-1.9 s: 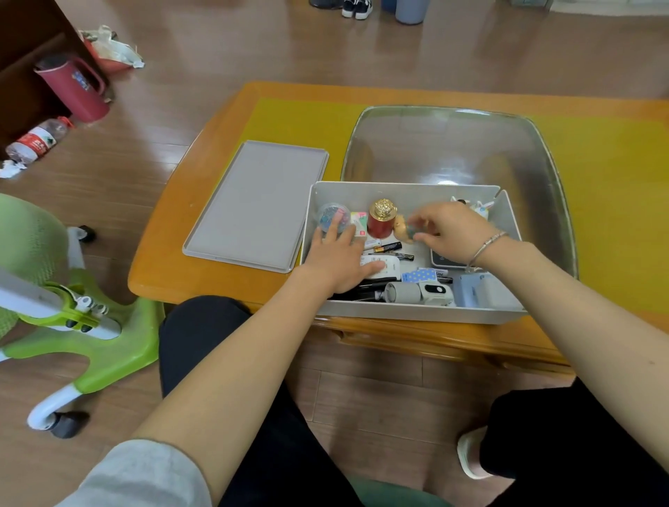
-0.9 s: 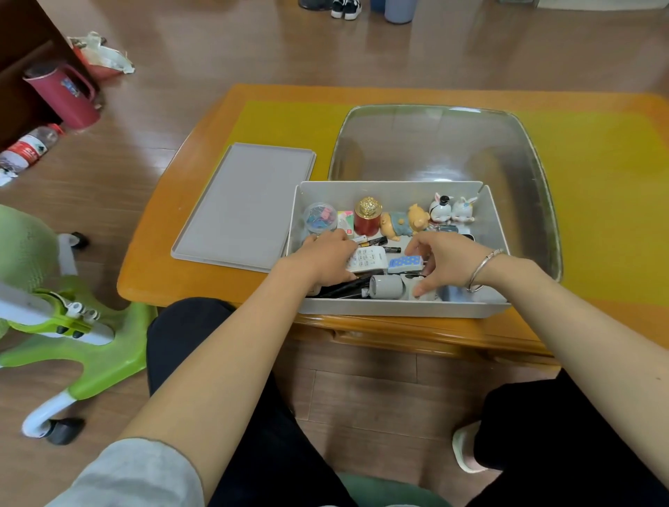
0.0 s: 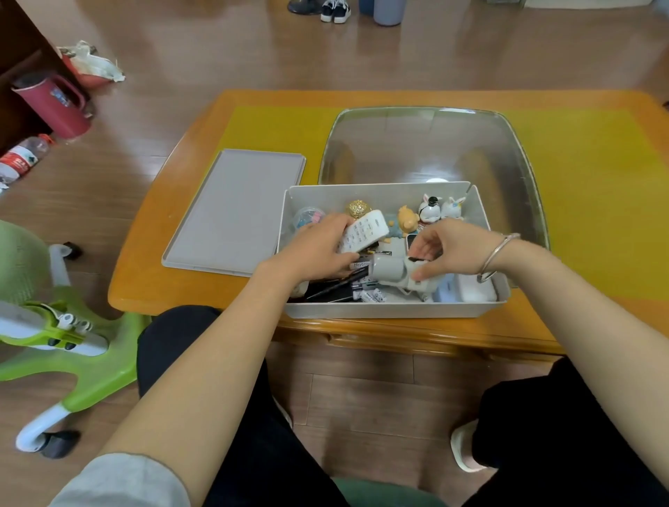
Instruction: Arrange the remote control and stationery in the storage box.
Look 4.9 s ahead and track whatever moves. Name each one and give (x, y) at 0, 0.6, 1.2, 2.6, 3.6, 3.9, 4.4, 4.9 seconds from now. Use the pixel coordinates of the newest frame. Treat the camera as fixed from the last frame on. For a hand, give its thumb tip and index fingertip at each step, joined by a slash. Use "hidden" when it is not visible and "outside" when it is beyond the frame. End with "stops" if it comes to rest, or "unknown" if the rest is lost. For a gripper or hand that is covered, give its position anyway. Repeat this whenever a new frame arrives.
white remote control: (362, 232) (452, 257) (427, 257) (441, 258) stops
gray and black hole punch: (402, 270) (459, 227) hidden (423, 230) (427, 217) (431, 221) (432, 223) (453, 225)
cream stapler: hidden (307, 263) (307, 263) (335, 217) (452, 242) (445, 250) (445, 249) (450, 252)
left hand: (358, 255)/(356, 227) (435, 267)/(443, 242) (372, 247)/(372, 220) (345, 228)/(342, 194) (442, 259)/(440, 246) (410, 226)/(422, 198) (413, 222)/(410, 215) (431, 219)/(434, 221)
right hand: (409, 279)/(410, 260) (472, 205)/(456, 213) (424, 243)/(415, 236) (439, 247)/(439, 229) (448, 241)/(454, 231) (442, 256)/(442, 236) (445, 263)/(446, 244) (451, 261)/(455, 248)

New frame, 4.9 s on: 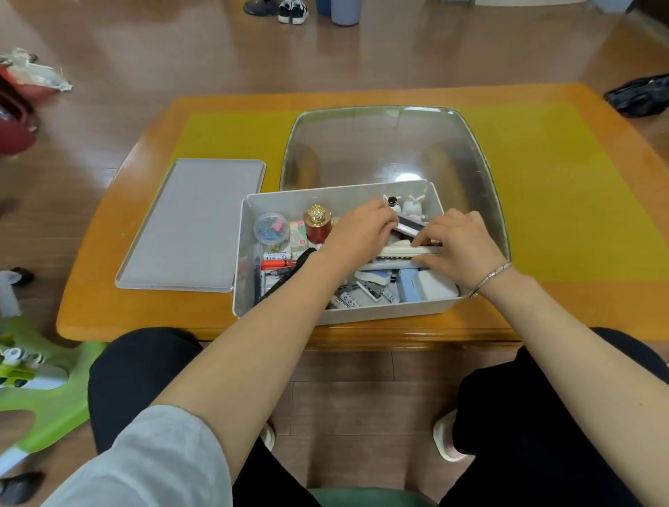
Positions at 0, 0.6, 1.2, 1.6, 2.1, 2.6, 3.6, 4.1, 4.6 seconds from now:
white remote control: (391, 264) (391, 264) (365, 262) (354, 261) (372, 255) (385, 257) stops
cream stapler: (410, 252) (385, 255) (384, 252) (383, 251) (382, 249) (388, 247) (397, 247) stops
small blue patterned stapler: (372, 277) (372, 277) (372, 277) (372, 277) (383, 279) (366, 275) (351, 286) (371, 276) (409, 202)
left hand: (390, 220)/(393, 221) (290, 214)/(300, 201) (251, 255)/(244, 216) (254, 261)/(247, 222) (378, 280)/(397, 263) (368, 283)/(368, 263) (355, 298)/(353, 280) (372, 286)/(373, 267) (402, 210)/(402, 196)
right hand: (412, 260)/(415, 247) (384, 246)/(387, 235) (345, 272)/(352, 259) (366, 262)/(368, 254) (389, 259)/(373, 239) (403, 254)/(385, 235) (389, 287)/(382, 290) (427, 267)/(398, 267) (446, 221)/(435, 216)

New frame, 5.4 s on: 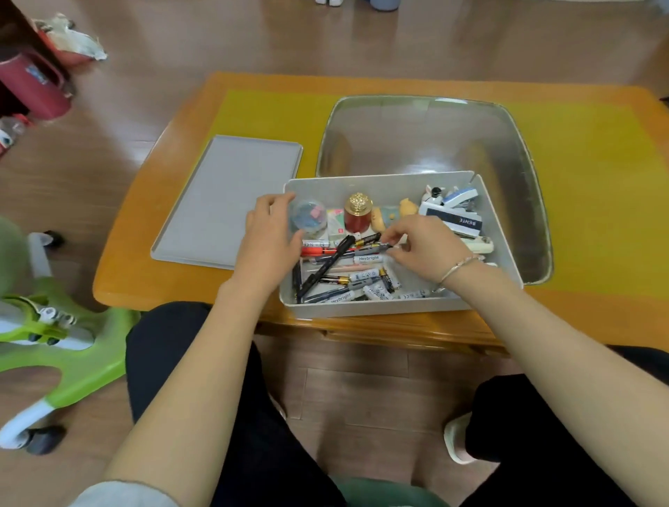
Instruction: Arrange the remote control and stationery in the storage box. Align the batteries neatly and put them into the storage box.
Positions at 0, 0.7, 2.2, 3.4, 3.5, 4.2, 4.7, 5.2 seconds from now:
gray storage box: (395, 245) (395, 245) (404, 242) (415, 239) stops
bunch of black and gray pens: (326, 267) (333, 258) (486, 206) (504, 218) stops
red pen: (326, 251) (326, 251) (326, 251) (337, 233) (333, 231) (353, 261) (518, 174) (496, 181)
gray pen with clear cap: (297, 280) (297, 280) (297, 280) (297, 280) (297, 280) (332, 249) (501, 176) (487, 188)
left hand: (300, 231)/(292, 193) (288, 232)/(278, 199) (298, 234)/(286, 203) (315, 238)/(298, 208) (313, 238)/(298, 208) (308, 237)/(300, 220) (313, 242)/(310, 209) (315, 240)/(293, 203)
right hand: (390, 246)/(384, 241) (348, 260)/(348, 248) (482, 225)/(504, 207) (364, 242)/(364, 236) (351, 246)/(354, 244) (351, 272)/(369, 275) (508, 202)/(518, 211) (483, 205)/(492, 194)

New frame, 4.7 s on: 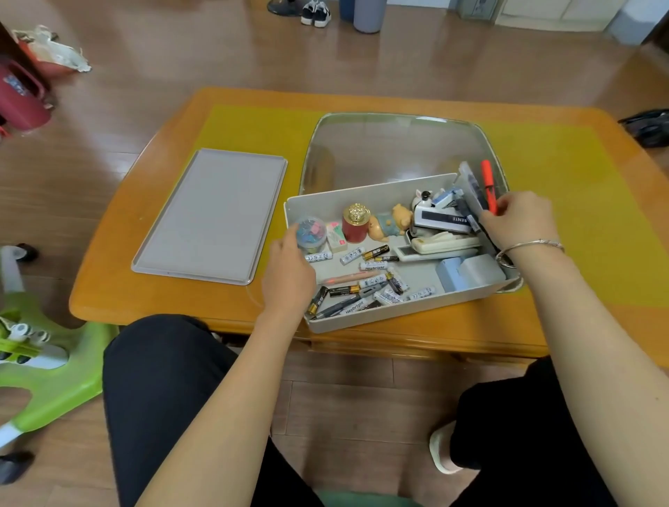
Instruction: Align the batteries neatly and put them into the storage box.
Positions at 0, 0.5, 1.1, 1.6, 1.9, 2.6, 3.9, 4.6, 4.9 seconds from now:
red pen: (489, 188) (470, 195) (476, 225) stops
gray pen with clear cap: (474, 190) (462, 201) (472, 214) stops
gray and peach pen pair: (343, 294) (343, 294) (343, 294) (337, 276) (333, 271) (342, 255) (463, 191) (473, 204) (473, 204)
black and gold battery: (317, 300) (317, 300) (317, 300) (317, 300) (317, 300) (317, 300) (317, 300) (316, 302) (334, 303)
left hand: (298, 252)/(295, 221) (300, 251)/(278, 215) (298, 245)/(281, 213) (297, 246)/(279, 215) (298, 246)/(280, 216) (296, 245)/(279, 215) (299, 246)/(281, 214) (297, 249)/(285, 214) (297, 250)/(285, 219)
right hand: (483, 214)/(491, 223) (460, 217)/(468, 207) (359, 291)/(354, 293) (362, 283)/(359, 275) (356, 265)/(349, 264) (360, 262)/(362, 260) (451, 208)/(471, 190) (301, 288)/(320, 276) (324, 293)/(328, 282)

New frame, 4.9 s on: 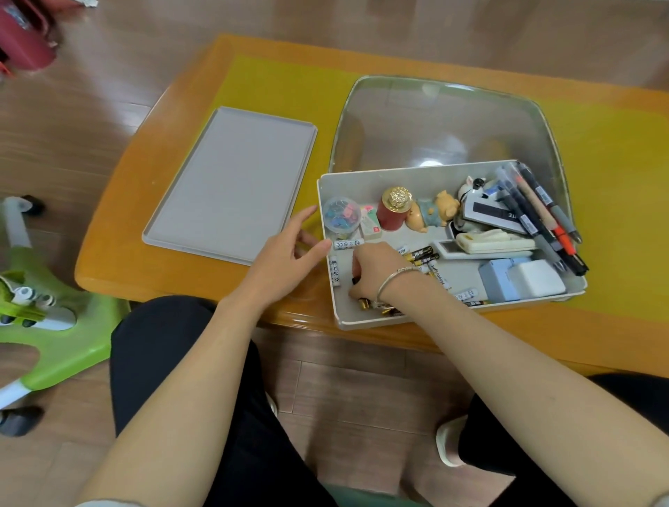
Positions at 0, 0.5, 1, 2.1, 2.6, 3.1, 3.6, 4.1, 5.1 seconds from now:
white battery: (334, 272) (341, 284) (348, 297) (344, 301) (356, 272) hidden hidden hidden hidden
white battery: (348, 244) (348, 244) (348, 244) (348, 244) (348, 244) (348, 244) (344, 264) (359, 280) (348, 306)
right hand: (353, 286)/(357, 273) (328, 264)/(331, 247) (338, 286)/(346, 278) (340, 314)/(338, 291) (346, 282)/(353, 269) (377, 259)/(373, 237) (339, 268)/(355, 260) (353, 285)/(355, 273) (372, 283)/(365, 265)

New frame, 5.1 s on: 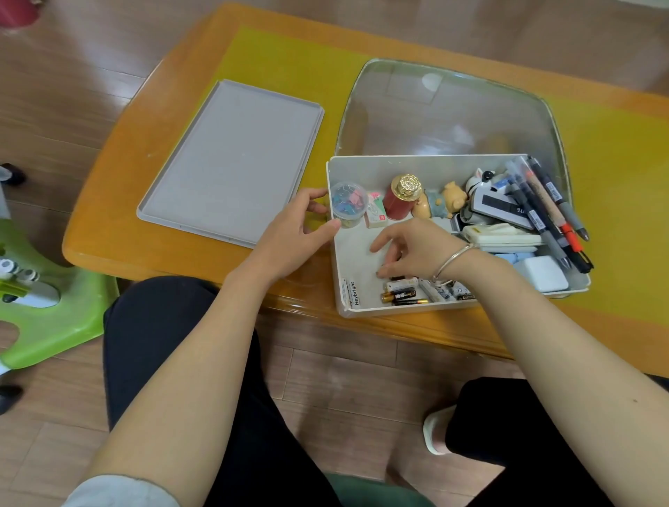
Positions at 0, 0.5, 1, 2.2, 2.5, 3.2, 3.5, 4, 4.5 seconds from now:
black and gold battery: (397, 297) (390, 298) (382, 272) (342, 263) stops
black and gold battery: (411, 302) (411, 302) (411, 302) (411, 302) (411, 302) (411, 302) (406, 302) (397, 298) (360, 252)
right hand: (377, 272)/(371, 253) (387, 301)/(384, 295) (382, 277)/(385, 277) (344, 258)/(335, 242) (360, 286)/(364, 274) (386, 276)/(377, 260) (406, 297)/(402, 296) (396, 298)/(399, 295) (356, 248)/(353, 238)

